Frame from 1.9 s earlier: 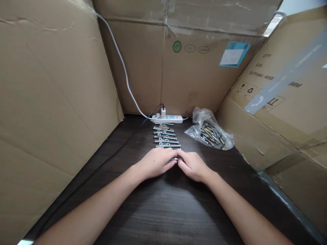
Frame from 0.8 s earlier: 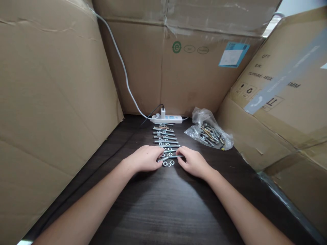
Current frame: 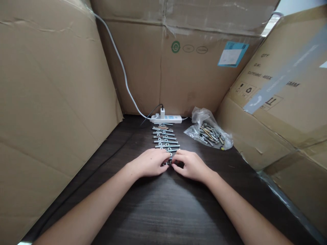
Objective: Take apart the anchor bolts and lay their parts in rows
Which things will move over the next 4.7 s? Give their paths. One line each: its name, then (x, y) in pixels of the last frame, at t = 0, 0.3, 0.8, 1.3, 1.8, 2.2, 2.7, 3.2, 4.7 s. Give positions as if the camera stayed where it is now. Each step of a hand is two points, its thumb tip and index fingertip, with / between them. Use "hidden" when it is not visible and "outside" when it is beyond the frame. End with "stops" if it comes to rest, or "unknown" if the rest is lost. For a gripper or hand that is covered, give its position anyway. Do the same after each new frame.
silver anchor bolt: hidden hidden hidden hidden hidden hidden (217, 139) (209, 139) (177, 150)
left hand: (168, 165)/(166, 164) (169, 164)/(166, 163) (172, 159)/(166, 162) (171, 159)/(165, 163) (170, 159)/(166, 163) (170, 160)/(165, 163) (170, 159)/(165, 163) (170, 159)/(165, 163) (172, 156)/(171, 154)
right hand: (175, 165)/(173, 166) (175, 164)/(174, 165) (186, 150)/(184, 152) (217, 141)/(218, 139) (220, 143)/(220, 140) (219, 141)/(220, 139) (215, 141)/(214, 141) (208, 142)/(207, 141) (185, 146)/(184, 148)

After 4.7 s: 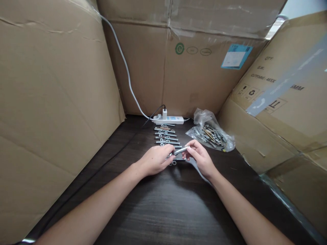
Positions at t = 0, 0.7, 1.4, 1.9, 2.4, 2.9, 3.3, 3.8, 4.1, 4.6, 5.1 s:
silver anchor bolt: (180, 151) (178, 153) (179, 155) (180, 155) (180, 156) stops
right hand: (188, 147)/(187, 149) (178, 158)/(177, 160) (177, 160)/(174, 157) (178, 159)/(177, 156) stops

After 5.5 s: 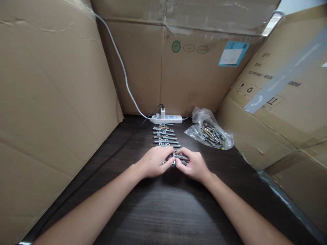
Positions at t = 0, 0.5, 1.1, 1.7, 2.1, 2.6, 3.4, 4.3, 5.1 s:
silver anchor bolt: (180, 157) (181, 157) (181, 156) (180, 158) (180, 158) (180, 158) (180, 162) (176, 170) (181, 166)
silver hex nut: (173, 155) hidden hidden hidden (173, 157) (173, 157) (166, 163) (164, 172) (166, 173)
thin spring washer: hidden hidden hidden hidden hidden hidden (171, 164) hidden (170, 172)
flat silver washer: hidden hidden hidden hidden hidden hidden (173, 163) hidden (175, 172)
left hand: (174, 159)/(172, 160) (174, 156)/(175, 157) (172, 158)/(177, 155) (172, 157)/(170, 161) (175, 156)/(171, 161) (174, 154)/(168, 164) (167, 167)/(162, 167) (165, 175)/(165, 173) (166, 175)/(164, 173)
right hand: (177, 161)/(176, 157) (177, 160)/(176, 156) (178, 159)/(177, 156) (177, 162)/(175, 158) (177, 162)/(176, 158) (176, 162)/(174, 157) (177, 165)/(175, 162) (174, 175)/(170, 169) (179, 170)/(178, 168)

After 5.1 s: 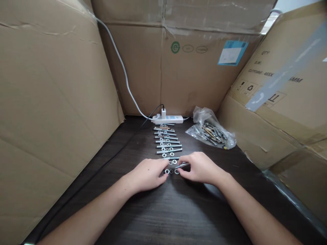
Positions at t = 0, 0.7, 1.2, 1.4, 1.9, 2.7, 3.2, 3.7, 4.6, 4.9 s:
silver anchor bolt: (183, 165) (173, 165) (173, 166) (174, 165) (173, 163) (173, 166) (172, 167) (173, 167) stops
left hand: (168, 175)/(166, 173) (172, 169)/(176, 165) (171, 170)/(174, 168) (170, 169)/(170, 169) (170, 166)/(168, 166) (162, 167)/(158, 169) (163, 168)/(159, 168) (168, 169)/(168, 171) (169, 166)/(168, 171) (168, 165)/(167, 171)
right hand: (180, 170)/(179, 168) (176, 168)/(174, 167) (176, 169)/(174, 168) (177, 168)/(176, 168) (177, 164)/(178, 168) (184, 165)/(185, 168) (183, 167)/(182, 167) (181, 168)/(180, 169) (200, 144)/(197, 145) (223, 140)/(222, 140)

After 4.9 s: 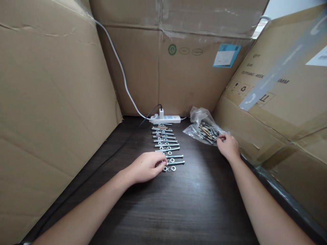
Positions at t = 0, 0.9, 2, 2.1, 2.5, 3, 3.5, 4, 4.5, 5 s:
silver anchor bolt with nut: hidden (215, 139) (210, 140) (210, 140) (207, 138) (170, 155) (169, 158) (170, 158) (172, 160) (173, 158)
left hand: (165, 163)/(165, 169) (166, 163)/(165, 169) (165, 165)/(165, 170) (165, 164)/(165, 170) (166, 164)/(167, 167) (166, 158)/(167, 154) (167, 161)/(169, 158) (167, 161)/(170, 159) (167, 157)/(165, 166) (166, 160)/(169, 160)
right hand: (218, 139)/(218, 138) (215, 141)/(213, 139) (208, 142)/(208, 141) (209, 142)/(209, 142) (204, 138)/(204, 137) (176, 159)/(172, 156) (170, 163)/(168, 161) (171, 162)/(172, 164) (170, 165)/(167, 162) (171, 163)/(169, 159)

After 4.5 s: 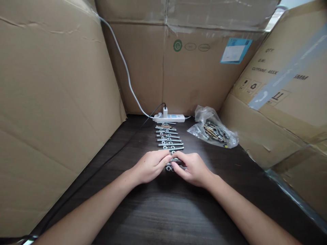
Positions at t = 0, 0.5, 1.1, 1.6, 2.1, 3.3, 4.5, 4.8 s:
left hand: (171, 157)/(168, 165) (170, 159)/(173, 159) (171, 159)/(172, 160) (170, 160)/(171, 160) (170, 161)/(174, 161) (171, 161)/(174, 162) (171, 160)/(172, 163) (172, 160)/(174, 158)

